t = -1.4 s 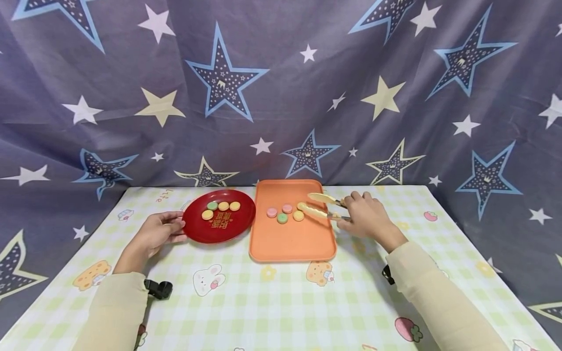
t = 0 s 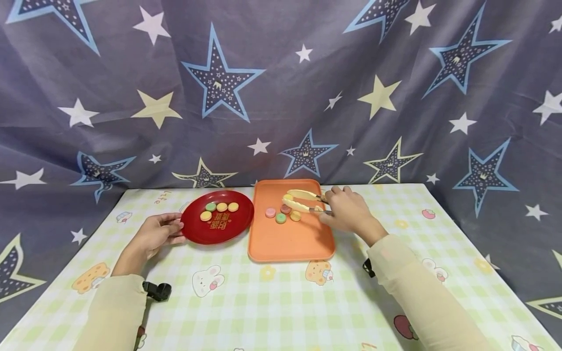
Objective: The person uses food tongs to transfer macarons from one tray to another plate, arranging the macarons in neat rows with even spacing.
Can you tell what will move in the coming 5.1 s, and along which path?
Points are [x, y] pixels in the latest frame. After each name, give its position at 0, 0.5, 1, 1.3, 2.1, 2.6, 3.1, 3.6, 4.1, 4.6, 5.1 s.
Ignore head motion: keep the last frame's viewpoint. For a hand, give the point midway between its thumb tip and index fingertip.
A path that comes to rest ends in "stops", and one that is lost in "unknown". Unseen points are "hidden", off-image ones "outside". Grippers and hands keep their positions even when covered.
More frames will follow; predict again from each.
cream food tongs: [318, 205] [293, 204] [274, 209] [265, 212] [252, 216] [246, 217] [244, 218] [250, 216] [262, 215] [282, 215] [306, 217]
yellow macaron: [288, 198] [263, 199] [244, 206] [236, 209] [223, 213] [219, 215] stops
right hand: [317, 207] [294, 206] [276, 212] [268, 215] [253, 220] [245, 223] [243, 223] [251, 225] [267, 221] [288, 218] [310, 221]

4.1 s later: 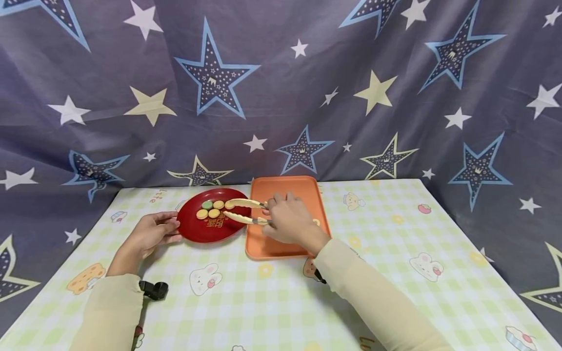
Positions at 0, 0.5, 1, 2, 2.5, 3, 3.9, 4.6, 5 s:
cream food tongs: [259, 213] [279, 212] [303, 213] [322, 217] [322, 218] [315, 211] [285, 210] [263, 213] [253, 213]
yellow macaron: [292, 212] [292, 212] [292, 212] [292, 212] [293, 212] [285, 204] [254, 204] [232, 209] [226, 211]
right hand: [264, 218] [286, 215] [308, 218] [324, 222] [324, 224] [320, 215] [291, 213] [266, 216] [255, 217]

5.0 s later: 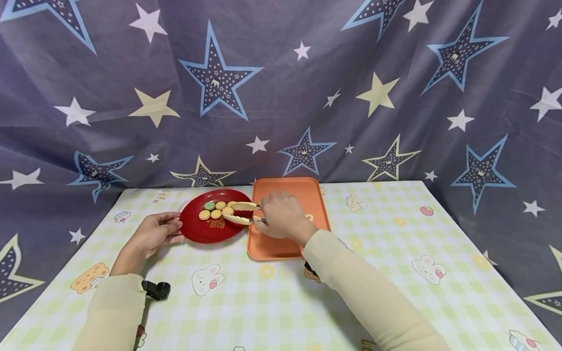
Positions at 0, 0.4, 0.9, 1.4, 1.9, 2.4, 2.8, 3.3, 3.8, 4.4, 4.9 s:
cream food tongs: [255, 214] [251, 215] [252, 215] [255, 211] [271, 208] [292, 212] [303, 216] [309, 219] stops
right hand: [257, 218] [252, 218] [252, 220] [258, 217] [276, 215] [293, 216] [306, 220] stops

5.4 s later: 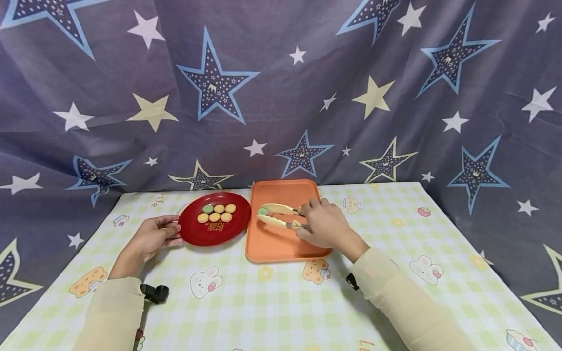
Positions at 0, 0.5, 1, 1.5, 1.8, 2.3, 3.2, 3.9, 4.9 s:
cream food tongs: [292, 217] [272, 219] [252, 221] [238, 225] [235, 224] [229, 228] [228, 227] [242, 219] [281, 215]
green macaron: [263, 212] [241, 215] [221, 218] [209, 222] [207, 222] [202, 226] stops
right hand: [296, 220] [277, 222] [258, 224] [240, 227] [238, 229] [231, 231] [229, 231] [244, 224] [285, 218]

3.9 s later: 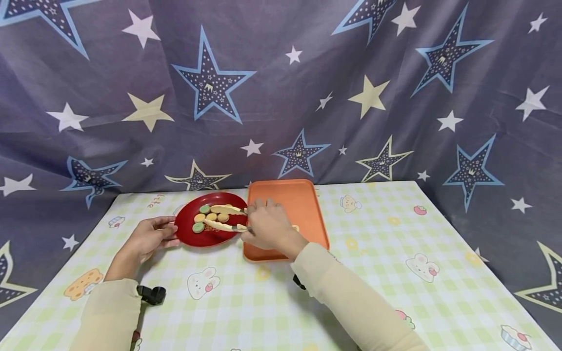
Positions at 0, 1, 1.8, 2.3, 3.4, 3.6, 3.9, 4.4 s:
cream food tongs: [239, 219] [278, 215] [302, 214] [305, 215] [297, 209] [291, 208] [281, 210] [263, 215]
pink macaron: [280, 209] [280, 209] [280, 209] [280, 209] [270, 202] [264, 201] [253, 203] [235, 211]
right hand: [242, 224] [282, 217] [304, 219] [304, 219] [299, 213] [294, 213] [285, 214] [270, 221]

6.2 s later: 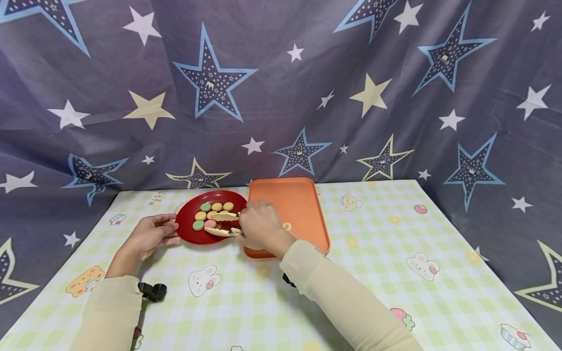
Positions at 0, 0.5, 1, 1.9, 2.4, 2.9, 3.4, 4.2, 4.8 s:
cream food tongs: [236, 225] [237, 221] [248, 217] [287, 216] [294, 217] [292, 217] [290, 214] [270, 213] [252, 219]
pink macaron: [266, 211] [266, 211] [266, 211] [266, 211] [266, 211] [265, 210] [263, 207] [243, 208] [224, 217]
right hand: [238, 231] [240, 230] [255, 223] [290, 221] [297, 223] [294, 222] [293, 219] [275, 218] [257, 224]

